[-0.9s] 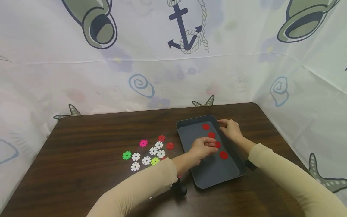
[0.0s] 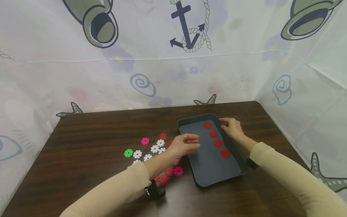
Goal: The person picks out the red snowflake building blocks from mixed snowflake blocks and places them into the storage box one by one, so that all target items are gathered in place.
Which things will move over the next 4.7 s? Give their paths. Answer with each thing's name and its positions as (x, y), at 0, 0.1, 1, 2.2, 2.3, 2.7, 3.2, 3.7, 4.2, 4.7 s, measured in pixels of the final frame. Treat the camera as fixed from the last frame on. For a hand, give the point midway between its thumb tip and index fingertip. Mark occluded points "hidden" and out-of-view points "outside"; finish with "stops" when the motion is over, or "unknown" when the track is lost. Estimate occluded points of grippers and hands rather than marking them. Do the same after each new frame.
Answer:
red snowflake block: (157, 180) (157, 180) (157, 180) (157, 180) (157, 180) (157, 180) (154, 180) (153, 178) (153, 177) (162, 169)
left hand: (194, 141) (190, 141) (160, 165) (149, 178) (149, 178) (150, 180) (151, 180) (149, 178) (151, 178) (158, 168)

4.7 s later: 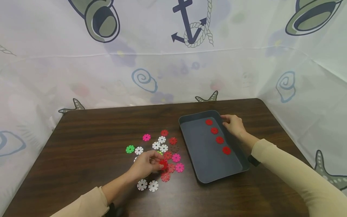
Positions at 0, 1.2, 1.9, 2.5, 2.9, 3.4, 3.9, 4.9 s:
red snowflake block: (164, 164) (226, 159) (234, 160) stops
left hand: (160, 163) (222, 156) (228, 159) (229, 159) (229, 159) (217, 146) (195, 134) (159, 128)

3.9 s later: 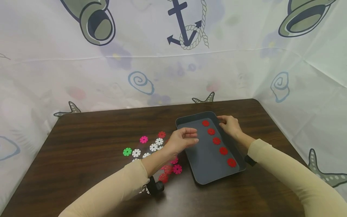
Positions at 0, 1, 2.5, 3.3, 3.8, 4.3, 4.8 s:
red snowflake block: (162, 134) (162, 134) (163, 135) (164, 134) (171, 128) (194, 123) (200, 124)
left hand: (192, 136) (156, 130) (159, 135) (161, 133) (167, 127) (190, 122) (195, 123)

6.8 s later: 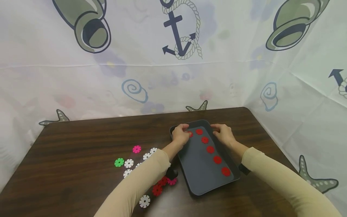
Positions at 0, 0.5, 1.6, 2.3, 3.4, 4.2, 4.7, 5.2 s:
red snowflake block: (165, 152) (165, 152) (165, 152) (165, 151) (164, 151) (164, 150) (166, 146) (180, 138)
left hand: (185, 130) (181, 133) (159, 147) (161, 150) (161, 150) (160, 150) (161, 145) (176, 137)

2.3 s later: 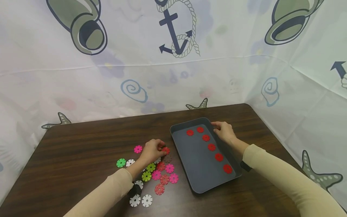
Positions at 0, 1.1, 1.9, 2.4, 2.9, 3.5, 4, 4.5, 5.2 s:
red snowflake block: (166, 151) (164, 151) (165, 149) (167, 146) (181, 137) (195, 138) stops
left hand: (162, 150) (162, 150) (161, 149) (162, 144) (176, 136) (190, 137) stops

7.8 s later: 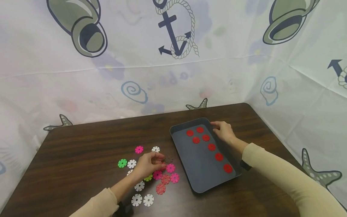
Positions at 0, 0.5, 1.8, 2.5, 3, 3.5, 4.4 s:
red snowflake block: (162, 166) (162, 166) (162, 166) (162, 167) (162, 166) (164, 165) (186, 149)
left hand: (160, 162) (159, 164) (159, 166) (159, 166) (159, 166) (160, 164) (181, 148)

